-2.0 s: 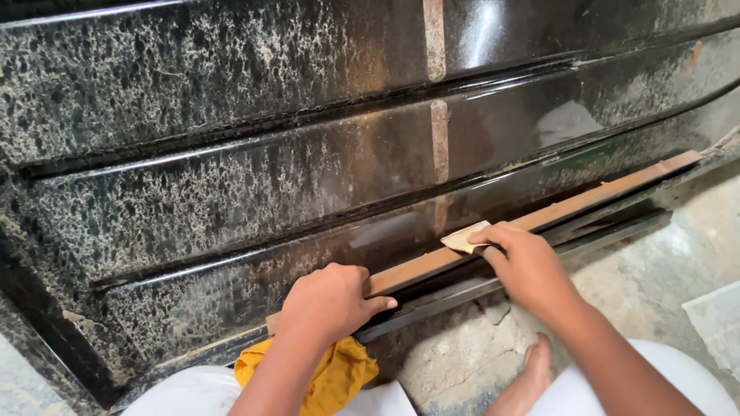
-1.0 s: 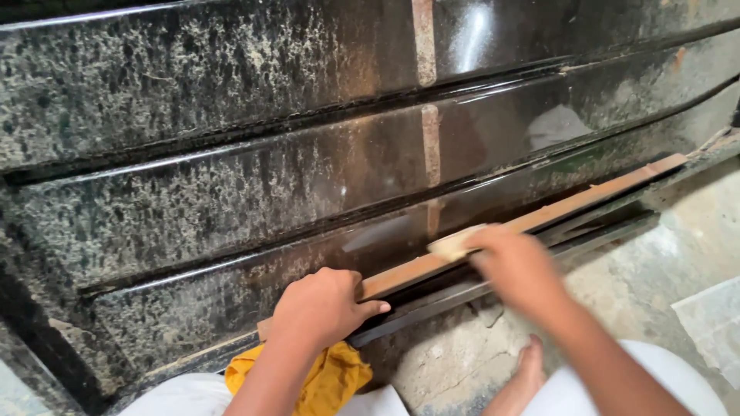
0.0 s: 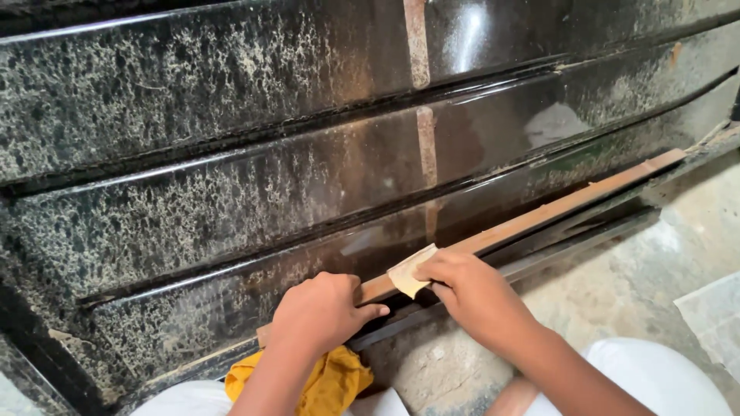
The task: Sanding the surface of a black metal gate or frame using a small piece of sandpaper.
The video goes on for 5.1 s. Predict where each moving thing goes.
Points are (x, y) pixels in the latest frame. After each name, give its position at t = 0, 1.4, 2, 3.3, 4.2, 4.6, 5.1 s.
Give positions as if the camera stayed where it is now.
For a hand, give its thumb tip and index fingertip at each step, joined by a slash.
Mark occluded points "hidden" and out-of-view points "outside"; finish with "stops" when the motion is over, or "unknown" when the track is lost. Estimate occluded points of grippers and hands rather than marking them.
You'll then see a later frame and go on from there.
small beige piece of sandpaper: (412, 272) (459, 245) (419, 274) (461, 245) (413, 281) (413, 276) (458, 244)
right hand: (434, 290)/(423, 274) (476, 262)/(469, 248) (440, 291)/(432, 278) (482, 263)/(471, 250) (436, 302)/(421, 288) (438, 293)/(422, 280) (477, 262)/(466, 249)

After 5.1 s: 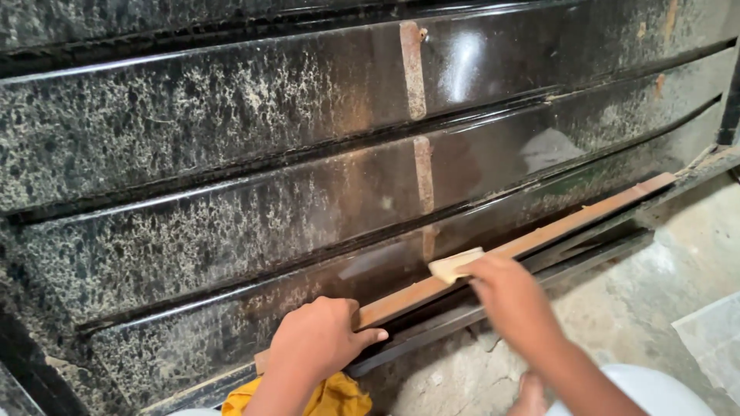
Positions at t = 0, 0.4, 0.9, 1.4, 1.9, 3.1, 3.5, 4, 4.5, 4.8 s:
small beige piece of sandpaper: (454, 266) (464, 261) (422, 283) (411, 291) (469, 264) (506, 250) (491, 257) (535, 234) (464, 268) (475, 262)
right hand: (474, 284)/(463, 270) (482, 277)/(472, 269) (447, 292)/(436, 285) (435, 301)/(423, 294) (490, 281)/(479, 269) (533, 266)/(515, 250) (520, 276)/(501, 260) (551, 247)/(540, 239) (494, 287)/(473, 272) (504, 281)/(487, 263)

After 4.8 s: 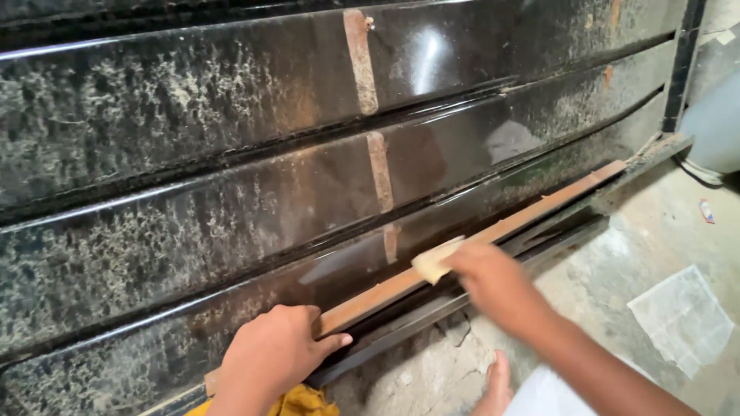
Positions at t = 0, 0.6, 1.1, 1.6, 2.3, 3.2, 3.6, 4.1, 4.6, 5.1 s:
small beige piece of sandpaper: (437, 260) (462, 245) (465, 239) (457, 246) (448, 256) (469, 235) (465, 234) (456, 244) (462, 244) (474, 235)
right hand: (466, 277)/(449, 261) (486, 259)/(471, 248) (489, 254)/(473, 243) (481, 260)/(469, 250) (472, 273)/(457, 262) (486, 253)/(472, 244) (486, 249)/(472, 239) (479, 260)/(466, 246) (485, 260)/(471, 246) (495, 250)/(483, 235)

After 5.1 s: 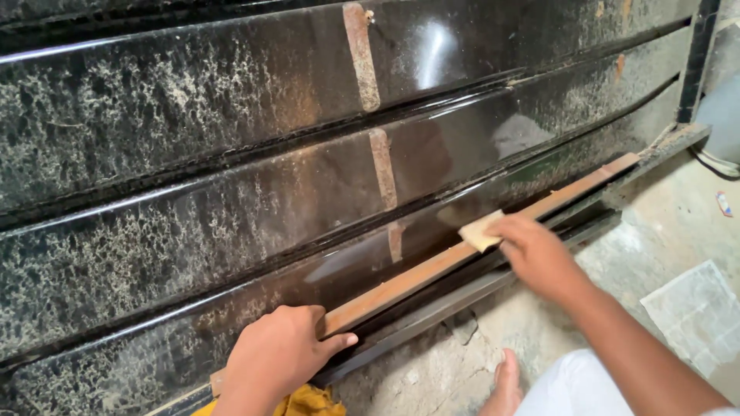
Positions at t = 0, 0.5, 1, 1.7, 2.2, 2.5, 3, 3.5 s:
small beige piece of sandpaper: (481, 231) (489, 230) (487, 230) (504, 224) (526, 215) (531, 214) (509, 235) (517, 221)
right hand: (503, 246)/(490, 232) (505, 243)/(498, 230) (497, 255)/(495, 229) (503, 261)/(506, 223) (520, 241)/(530, 212) (528, 237)/(531, 211) (517, 267)/(511, 233) (504, 250)/(520, 220)

